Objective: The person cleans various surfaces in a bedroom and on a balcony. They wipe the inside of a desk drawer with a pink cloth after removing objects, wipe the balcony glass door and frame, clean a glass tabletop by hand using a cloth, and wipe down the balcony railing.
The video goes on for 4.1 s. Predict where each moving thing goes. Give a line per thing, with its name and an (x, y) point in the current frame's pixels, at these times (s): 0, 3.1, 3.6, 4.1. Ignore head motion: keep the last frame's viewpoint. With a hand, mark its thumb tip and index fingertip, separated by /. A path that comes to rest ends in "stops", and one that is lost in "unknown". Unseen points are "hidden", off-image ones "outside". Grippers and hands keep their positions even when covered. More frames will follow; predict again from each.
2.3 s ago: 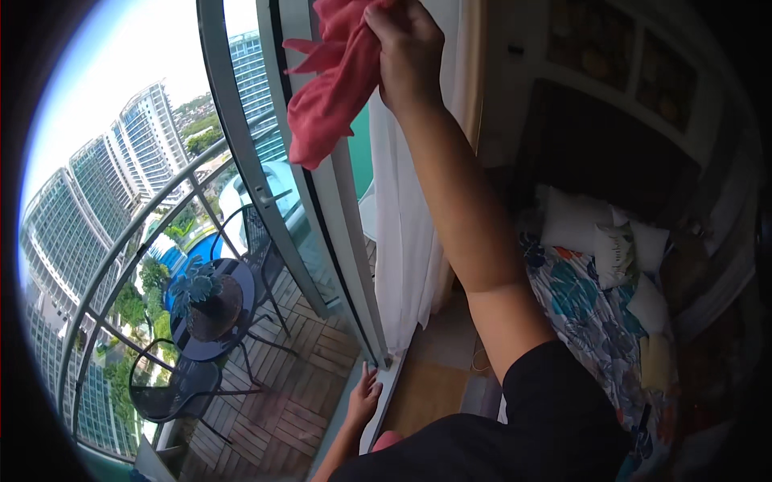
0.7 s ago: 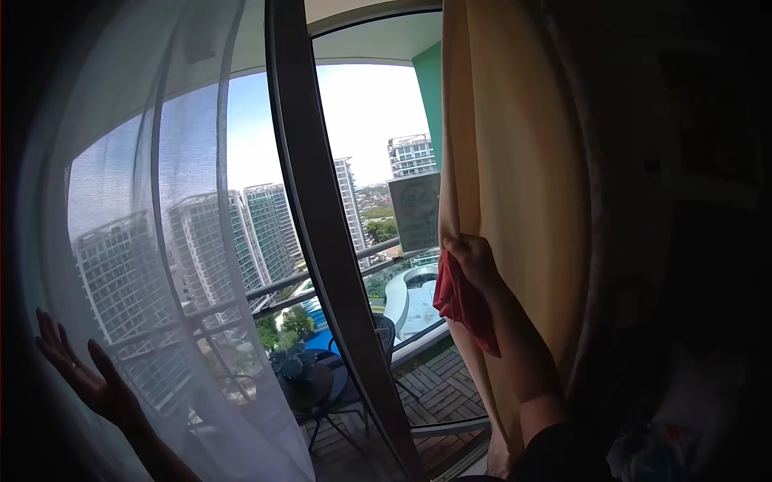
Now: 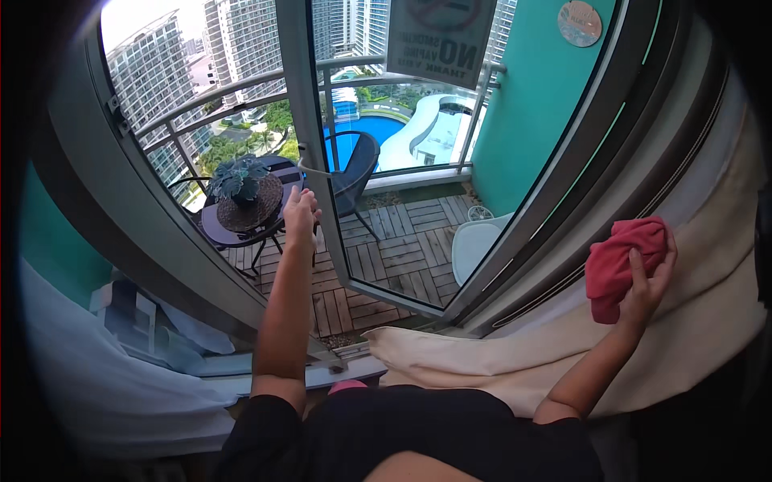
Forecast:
pink cleaning cloth: (624, 263) (542, 152) (362, 235) (377, 320)
beige curtain: (591, 343) (637, 268) stops
glass door with no-smoking sign: (440, 133) (396, 173) (398, 233) (400, 249)
left hand: (310, 192)/(300, 187) (286, 293)/(283, 290) (297, 284)/(289, 275) (286, 245)/(288, 240)
right hand: (640, 246)/(663, 226) (542, 146)/(545, 116) (297, 212)/(287, 199) (369, 317)/(362, 317)

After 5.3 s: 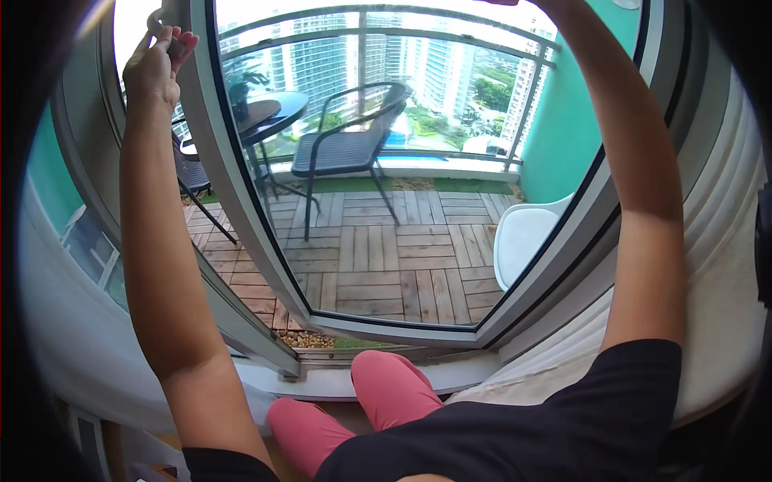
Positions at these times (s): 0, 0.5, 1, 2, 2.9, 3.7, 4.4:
pink cleaning cloth: (501, 2) (443, 317) (431, 315) (386, 307) (293, 121) (267, 93) (246, 72)
glass door with no-smoking sign: (398, 127) (424, 138) (411, 142) outside outside outside hidden
left hand: (167, 31)/(170, 26) (189, 28)/(193, 28) (173, 34)/(178, 35) (240, 30)/(233, 40) outside outside (257, 62)/(271, 75)
right hand: outside (433, 312)/(416, 308) outside (389, 277)/(383, 274) (301, 104)/(302, 113) (299, 69)/(304, 71) (263, 59)/(269, 62)

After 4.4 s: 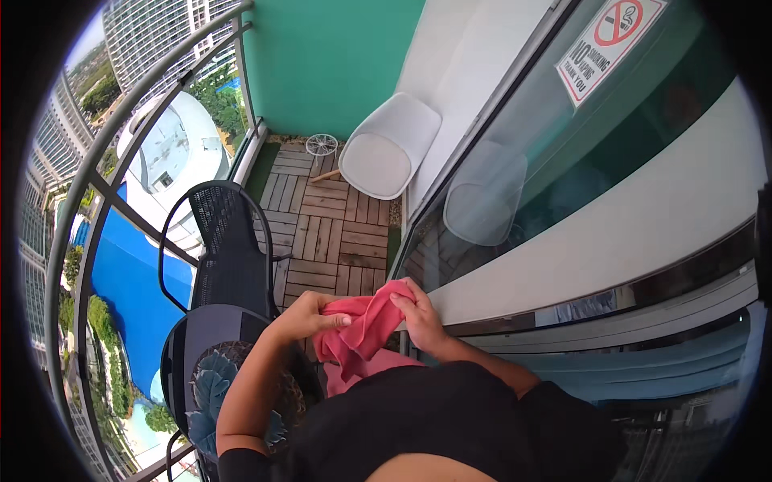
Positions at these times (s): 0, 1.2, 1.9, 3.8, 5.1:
pink cleaning cloth: (362, 328) hidden hidden (554, 147) (416, 308)
left hand: (350, 316)/(346, 303) (612, 125)/(627, 105) (572, 99)/(588, 85) (525, 67)/(534, 49) (470, 147)/(470, 127)

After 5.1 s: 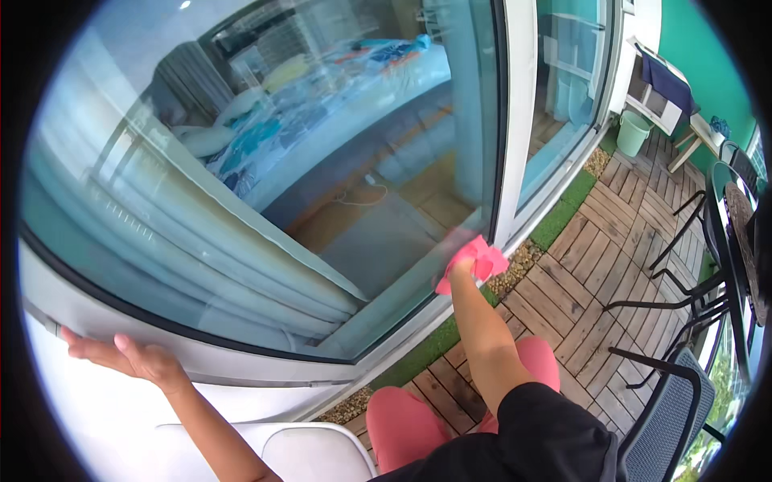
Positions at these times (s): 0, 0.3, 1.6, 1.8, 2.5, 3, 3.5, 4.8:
pink cleaning cloth: (474, 261) (435, 157) (175, 295) (417, 325) (667, 105) outside hidden outside
left hand: (117, 333)/(70, 350) (122, 342)/(76, 357) (158, 397)/(107, 395) (153, 353)/(102, 361) (693, 102)/(652, 66) unknown
right hand: (449, 227)/(452, 225) (375, 135)/(394, 120) (229, 304)/(213, 292) (400, 340)/(395, 340) (722, 159)/(685, 154) unknown

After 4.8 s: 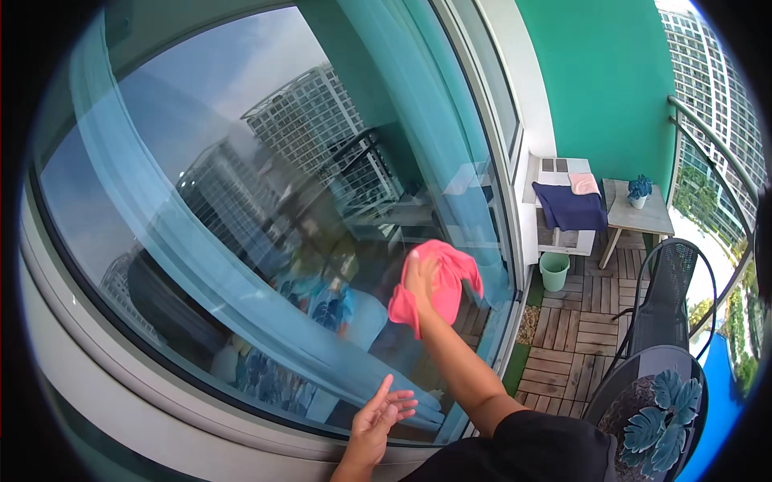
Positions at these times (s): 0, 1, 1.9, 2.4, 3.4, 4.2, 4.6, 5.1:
pink cleaning cloth: (435, 283) (396, 93) (454, 98) (353, 25) (381, 195) (405, 291) (482, 363) (372, 385)
left hand: (393, 406)/(389, 376) (391, 275)/(361, 245) (427, 346)/(431, 306) (470, 274)/(473, 267) (469, 408)/(466, 414) (443, 437)/(441, 428) (440, 441)/(430, 427) (423, 475)/(418, 443)
right hand: (413, 252)/(433, 253) (352, 81)/(371, 67) (418, 104)/(433, 83) outside (379, 217)/(374, 199) (364, 331)/(368, 295) (471, 357)/(482, 348) (358, 423)/(363, 404)

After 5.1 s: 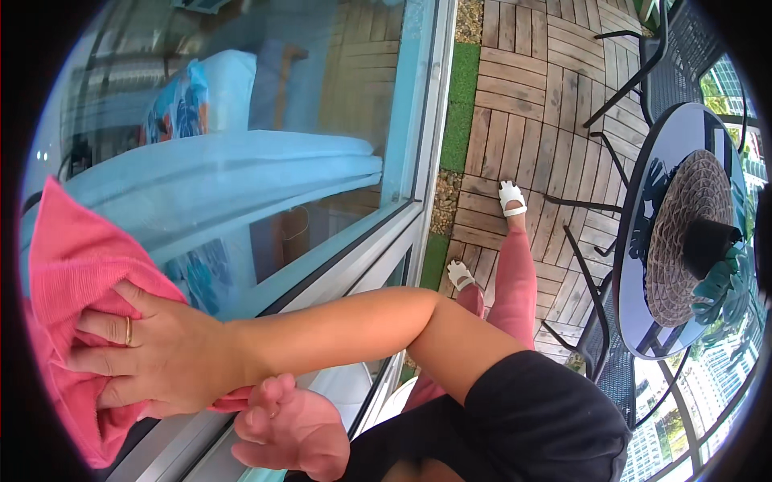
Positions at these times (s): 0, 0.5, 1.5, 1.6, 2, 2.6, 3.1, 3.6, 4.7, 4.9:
pink cleaning cloth: (103, 313) (412, 183) (445, 75) (393, 88) hidden hidden outside (538, 9) (608, 199) (607, 229)
navy blue towel: hidden hidden hidden hidden hidden hidden hidden hidden (670, 24) (659, 99)
left hand: (308, 479)/(229, 445) (415, 220)/(402, 199) (452, 99)/(456, 89) (419, 130)/(424, 126) (419, 97)/(433, 105) (435, 9)/(451, 25) outside/(442, 9) unknown
right hand: (140, 417)/(106, 390) (401, 168)/(408, 170) (431, 60)/(436, 70) (386, 67)/(391, 81) unknown

